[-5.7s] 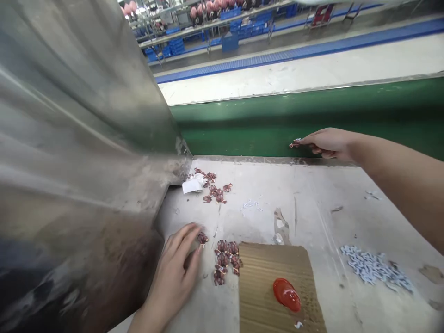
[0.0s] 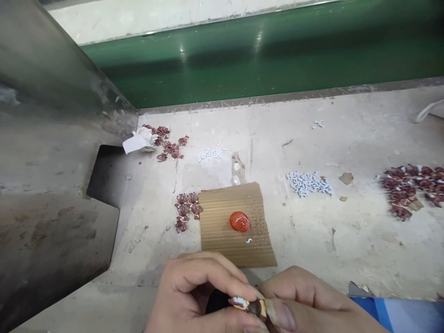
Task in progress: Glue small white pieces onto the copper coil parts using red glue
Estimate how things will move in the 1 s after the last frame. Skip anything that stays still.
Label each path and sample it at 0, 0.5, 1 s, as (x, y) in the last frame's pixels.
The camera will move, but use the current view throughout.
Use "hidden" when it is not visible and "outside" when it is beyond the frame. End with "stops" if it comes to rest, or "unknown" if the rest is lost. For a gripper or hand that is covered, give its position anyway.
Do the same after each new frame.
copper coil part: (254, 307) (252, 298) (250, 290)

